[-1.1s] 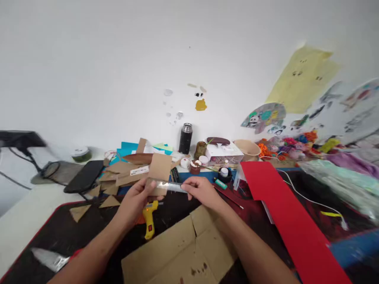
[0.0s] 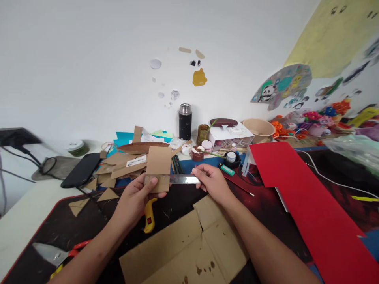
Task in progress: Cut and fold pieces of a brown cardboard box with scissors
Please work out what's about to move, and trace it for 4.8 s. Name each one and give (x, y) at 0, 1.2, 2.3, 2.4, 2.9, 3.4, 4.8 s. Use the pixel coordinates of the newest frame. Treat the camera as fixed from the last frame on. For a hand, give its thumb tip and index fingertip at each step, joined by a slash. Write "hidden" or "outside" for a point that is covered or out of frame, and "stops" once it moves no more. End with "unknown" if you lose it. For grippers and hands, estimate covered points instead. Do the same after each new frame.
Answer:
small rectangular cardboard piece: (158, 169) (158, 169) (158, 169) (158, 170) (159, 169) (159, 169) (130, 156)
metal ruler: (177, 179) (178, 180) (178, 180) (178, 180) (178, 180) (179, 180) (175, 195)
left hand: (160, 177)/(163, 173) (159, 177)/(161, 175) (162, 178)/(163, 176) (161, 179)/(163, 176) (161, 179)/(163, 177) (161, 178)/(163, 174) (130, 163)/(137, 160)
right hand: (192, 169)/(193, 175) (192, 169)/(193, 176) (192, 169)/(192, 177) (191, 169)/(193, 177) (192, 170)/(192, 177) (192, 170)/(192, 177) (189, 188)/(192, 195)

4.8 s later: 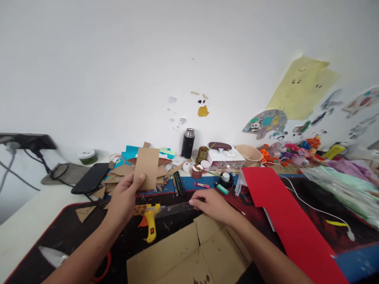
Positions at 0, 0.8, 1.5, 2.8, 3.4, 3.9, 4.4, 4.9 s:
small rectangular cardboard piece: (146, 168) (165, 187) (171, 192) (175, 187) (175, 187) (183, 180) stops
metal ruler: (176, 208) (174, 217) stops
wider flat cardboard piece: hidden hidden hidden (114, 173) (113, 166) (166, 186) (171, 187) (171, 187)
left hand: (148, 174)/(149, 172) (168, 188)/(168, 187) (158, 180)/(159, 183) (113, 169)/(120, 167) (99, 166)/(102, 164) (153, 186)/(162, 185) (157, 174)/(157, 171) (165, 182)/(160, 191)
right hand: (190, 201)/(192, 208) (168, 186)/(170, 191) (172, 192)/(171, 193) (177, 187)/(176, 191) (177, 186)/(176, 191) stops

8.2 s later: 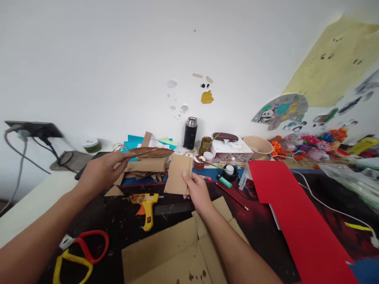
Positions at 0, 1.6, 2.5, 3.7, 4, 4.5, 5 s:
wider flat cardboard piece: (178, 174) (173, 177) (176, 176) (175, 177) (176, 189) (176, 190) (178, 186)
creased cardboard strip: (149, 165) (149, 165) (151, 153) (147, 156) (160, 170) stops
cardboard scrap with white label: (145, 152) (132, 179) (137, 183) stops
left hand: (125, 159)/(132, 155) (121, 182)/(126, 180) (139, 158)/(140, 154) (138, 160)/(140, 161) (150, 178)/(157, 180) (151, 183)/(161, 185) (149, 177)/(157, 178)

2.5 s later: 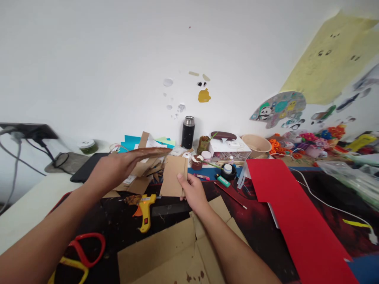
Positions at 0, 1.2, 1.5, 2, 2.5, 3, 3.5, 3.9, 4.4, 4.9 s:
small rectangular cardboard piece: (186, 170) (184, 171) (184, 170) (184, 172) (185, 170) (179, 169) (139, 179) hidden hidden hidden
wider flat cardboard piece: (173, 176) (171, 178) (172, 189) (173, 191) (174, 186) (165, 176) (123, 180) stops
creased cardboard strip: (148, 153) (143, 156) (156, 170) (158, 171) (156, 170) (135, 154) (136, 154) (149, 166) (163, 173) (160, 173)
left hand: (135, 158)/(137, 154) (134, 161)/(136, 161) (147, 179)/(154, 180) (148, 184)/(158, 185) (146, 177)/(154, 179) (125, 160)/(127, 161) (124, 160)/(129, 162) (144, 177)/(152, 177) (146, 164)/(148, 159) unknown
right hand: (177, 174)/(176, 181) (176, 175)/(175, 182) (175, 175)/(175, 182) (174, 175)/(175, 183) (177, 173)/(176, 181) (170, 171)/(174, 181) (140, 172)/(149, 178) (169, 164)/(169, 177) (176, 170)/(181, 180) (177, 169)/(178, 177)

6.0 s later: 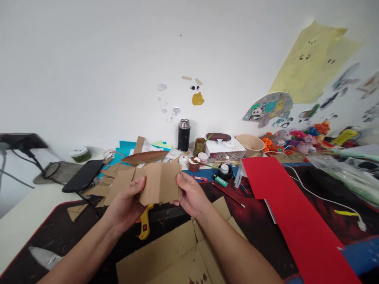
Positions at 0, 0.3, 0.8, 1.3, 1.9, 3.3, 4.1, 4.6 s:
left hand: (151, 178)/(153, 176) (152, 179)/(154, 178) (152, 179)/(155, 180) (155, 181)/(155, 182) (151, 183)/(150, 187) (158, 184)/(158, 174) (145, 175)/(151, 173) (157, 188)/(155, 166)
right hand: (178, 174)/(172, 180) (178, 173)/(175, 179) (176, 175)/(172, 179) (177, 173)/(171, 179) (177, 173)/(170, 180) (155, 195)/(165, 170) (157, 190)/(162, 179) (161, 185)/(162, 185)

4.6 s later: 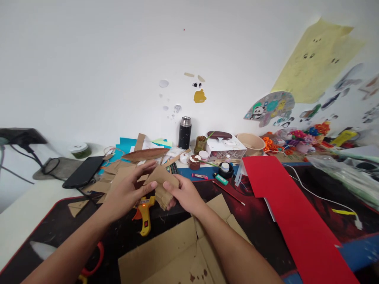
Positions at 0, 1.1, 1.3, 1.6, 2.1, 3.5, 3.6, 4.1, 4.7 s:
metal ruler: (169, 212) (169, 212) (169, 212) (169, 212) (169, 212) (168, 212) (168, 212) (162, 190) (171, 186)
creased cardboard strip: (163, 185) (154, 184) (155, 182) (159, 180) (160, 181) (141, 166) (141, 165) (139, 167) (160, 175)
left hand: (159, 185)/(157, 163) (146, 176)/(145, 174) (147, 172)/(148, 172) (149, 172)/(148, 174) (149, 175)/(148, 177) (132, 161)/(125, 168) (132, 161)/(125, 167) (138, 166)/(133, 167) (158, 178)/(157, 171)
right hand: (162, 182)/(163, 182) (170, 173)/(172, 175) (174, 171)/(171, 179) (180, 169)/(175, 177) (178, 170)/(173, 174) (170, 218)/(173, 207) (171, 219)/(175, 208) (166, 197)/(168, 199) (164, 188)/(168, 190)

